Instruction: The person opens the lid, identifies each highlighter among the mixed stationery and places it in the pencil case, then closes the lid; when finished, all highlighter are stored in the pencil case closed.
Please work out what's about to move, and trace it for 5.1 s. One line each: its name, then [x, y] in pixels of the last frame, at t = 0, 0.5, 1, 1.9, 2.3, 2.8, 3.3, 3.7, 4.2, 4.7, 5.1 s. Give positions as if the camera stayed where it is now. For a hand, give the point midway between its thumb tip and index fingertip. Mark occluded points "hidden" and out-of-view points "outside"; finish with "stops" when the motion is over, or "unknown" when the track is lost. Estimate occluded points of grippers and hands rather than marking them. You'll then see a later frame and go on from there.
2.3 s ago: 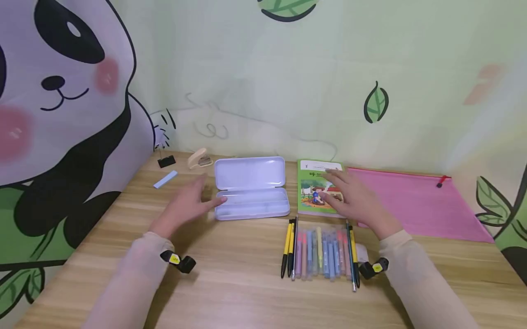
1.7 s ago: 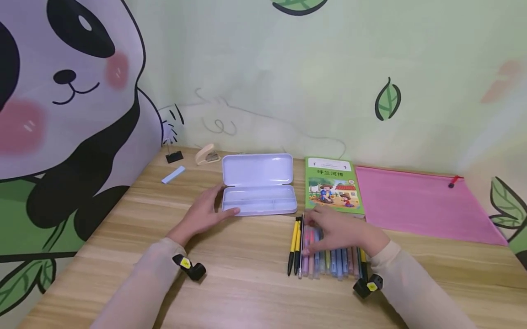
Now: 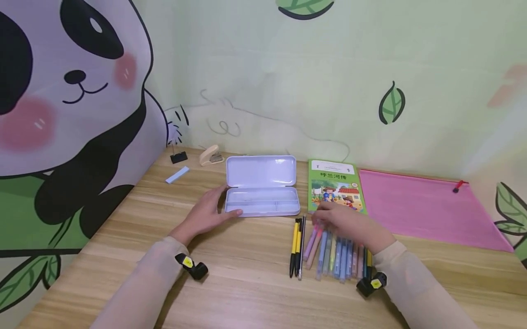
pink highlighter: [311, 241] [309, 241] [319, 230] [249, 191] [254, 193] stops
right hand: [309, 219] [311, 221] [323, 214] [257, 185] [263, 187] [266, 191] [266, 191] [267, 191] [265, 189] [286, 190] [312, 222]

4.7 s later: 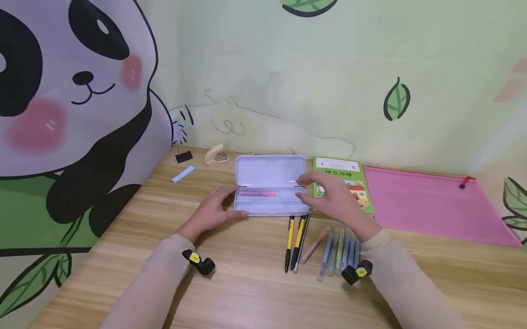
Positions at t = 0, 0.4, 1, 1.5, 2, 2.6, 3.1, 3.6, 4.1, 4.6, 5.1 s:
orange highlighter: [315, 245] [315, 245] [314, 246] [313, 244] [315, 244] [322, 232] [316, 213] [265, 190] [264, 194] stops
right hand: [292, 188] [318, 219] [314, 226] [316, 223] [317, 225] [327, 215] [324, 206] [279, 186] [274, 190] stops

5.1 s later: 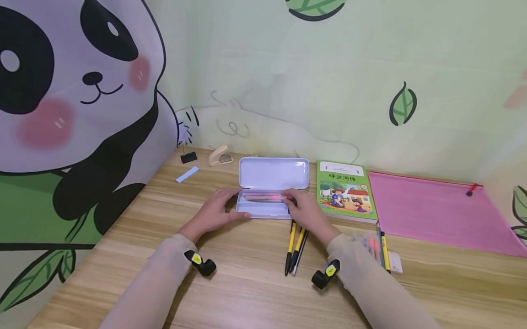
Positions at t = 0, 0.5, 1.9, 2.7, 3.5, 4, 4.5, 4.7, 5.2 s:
blue highlighter: [329, 264] [329, 264] [329, 264] [329, 264] [330, 264] [319, 260] [319, 259] [319, 258] [321, 242]
right hand: [278, 194] [279, 193] [274, 196] [321, 229] [323, 241] [320, 244] [321, 243] [323, 240] [326, 226]

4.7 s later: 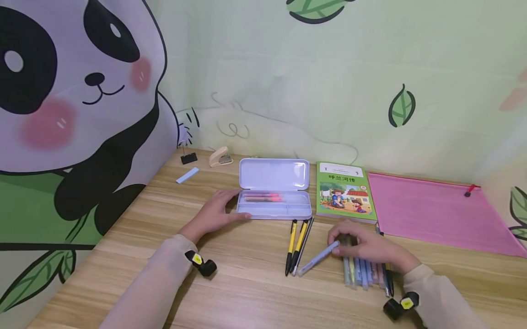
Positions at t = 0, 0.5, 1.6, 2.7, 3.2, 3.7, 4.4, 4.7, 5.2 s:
blue highlighter: [319, 258] [321, 242] [280, 198] [266, 199] [265, 200] [264, 201] stops
right hand: [323, 241] [326, 227] [288, 196] [279, 195] [279, 196] [279, 196] [278, 194] [275, 195] [279, 198]

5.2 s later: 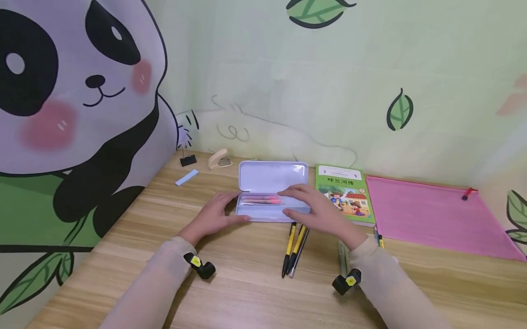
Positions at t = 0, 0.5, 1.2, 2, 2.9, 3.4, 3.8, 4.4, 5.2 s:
gray-green highlighter: [343, 264] [343, 264] [343, 264] [343, 268] [322, 250] [322, 247] [327, 237] [333, 219] [273, 196]
right hand: [278, 201] [309, 216] [328, 235] [330, 240] [326, 239] [327, 233] [332, 224] [339, 214] [289, 194]

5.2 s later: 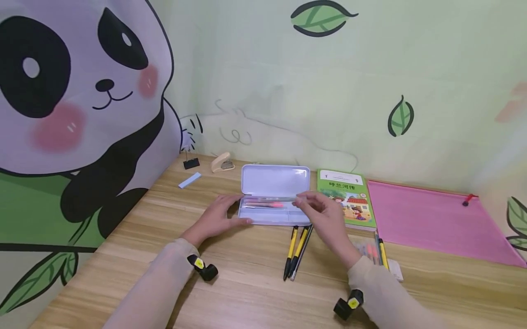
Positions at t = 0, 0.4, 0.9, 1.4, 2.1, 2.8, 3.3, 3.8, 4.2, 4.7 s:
gray-green highlighter: [276, 199] [264, 197] stops
right hand: [291, 197] [273, 191] [277, 192] [278, 197] [280, 197] [279, 196] [275, 198] [286, 217] [320, 223] [335, 234]

